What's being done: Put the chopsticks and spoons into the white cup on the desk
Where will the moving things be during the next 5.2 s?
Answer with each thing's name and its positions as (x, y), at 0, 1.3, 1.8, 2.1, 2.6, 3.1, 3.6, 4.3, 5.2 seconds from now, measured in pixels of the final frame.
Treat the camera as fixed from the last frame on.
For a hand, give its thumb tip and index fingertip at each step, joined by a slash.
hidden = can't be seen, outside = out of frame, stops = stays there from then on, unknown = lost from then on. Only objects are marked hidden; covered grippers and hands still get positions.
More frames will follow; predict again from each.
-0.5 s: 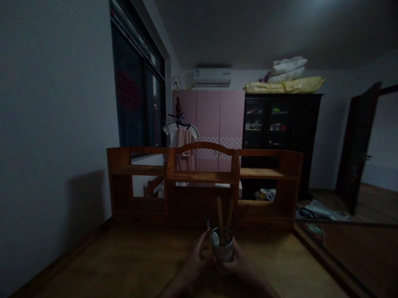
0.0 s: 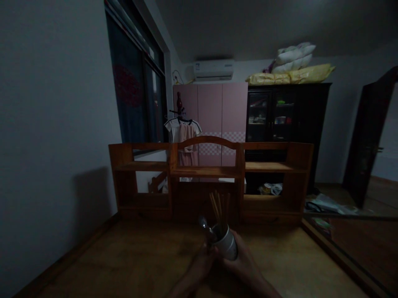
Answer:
white cup: hidden (224, 241) (227, 237) (228, 237) (228, 236) (234, 232) (235, 231) (233, 233) (236, 234)
bunch of chopsticks and spoons: hidden (201, 233) (200, 240) (199, 241) (200, 242) (201, 242) stops
left hand: (216, 247)/(221, 237) (210, 235)/(211, 224) (207, 236)/(205, 235) (204, 236)/(203, 235) (206, 239)/(205, 237) (206, 236)/(204, 235) (206, 235)/(205, 235) (208, 238)/(207, 236) (205, 236)/(205, 235)

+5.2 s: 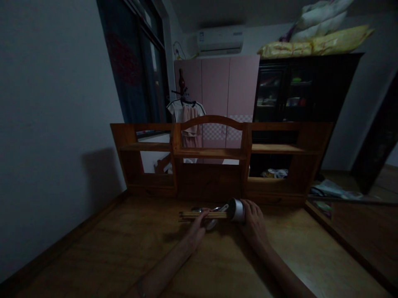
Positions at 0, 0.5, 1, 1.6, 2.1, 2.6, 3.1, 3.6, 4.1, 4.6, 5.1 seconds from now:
white cup: (238, 211) (245, 209) (254, 204) stops
bunch of chopsticks and spoons: (206, 214) (205, 214) (208, 217) (212, 221) (215, 225) (218, 227) stops
right hand: (246, 220)/(241, 201) (252, 219)/(250, 200) (253, 213)/(260, 199) (252, 212)/(262, 199) stops

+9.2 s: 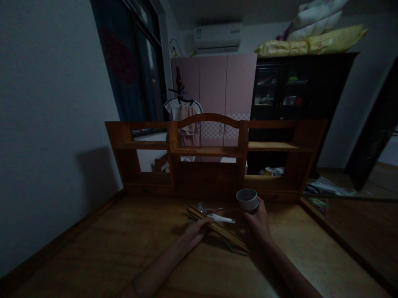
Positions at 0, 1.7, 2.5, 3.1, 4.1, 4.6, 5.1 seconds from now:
bunch of chopsticks and spoons: (214, 226) (214, 226) (213, 226) (212, 226) (205, 229) stops
left hand: (213, 220)/(213, 212) (214, 221)/(217, 214) (214, 217)/(215, 215) (211, 215)/(214, 215) (205, 218)/(205, 202) stops

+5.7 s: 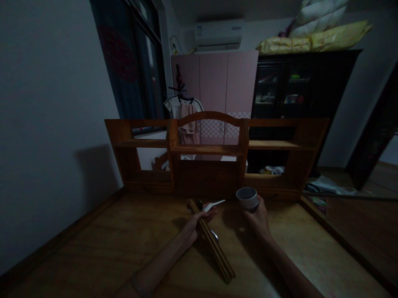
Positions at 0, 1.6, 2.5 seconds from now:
left hand: (209, 214)/(210, 204) (210, 210)/(212, 209) (207, 207)/(207, 214)

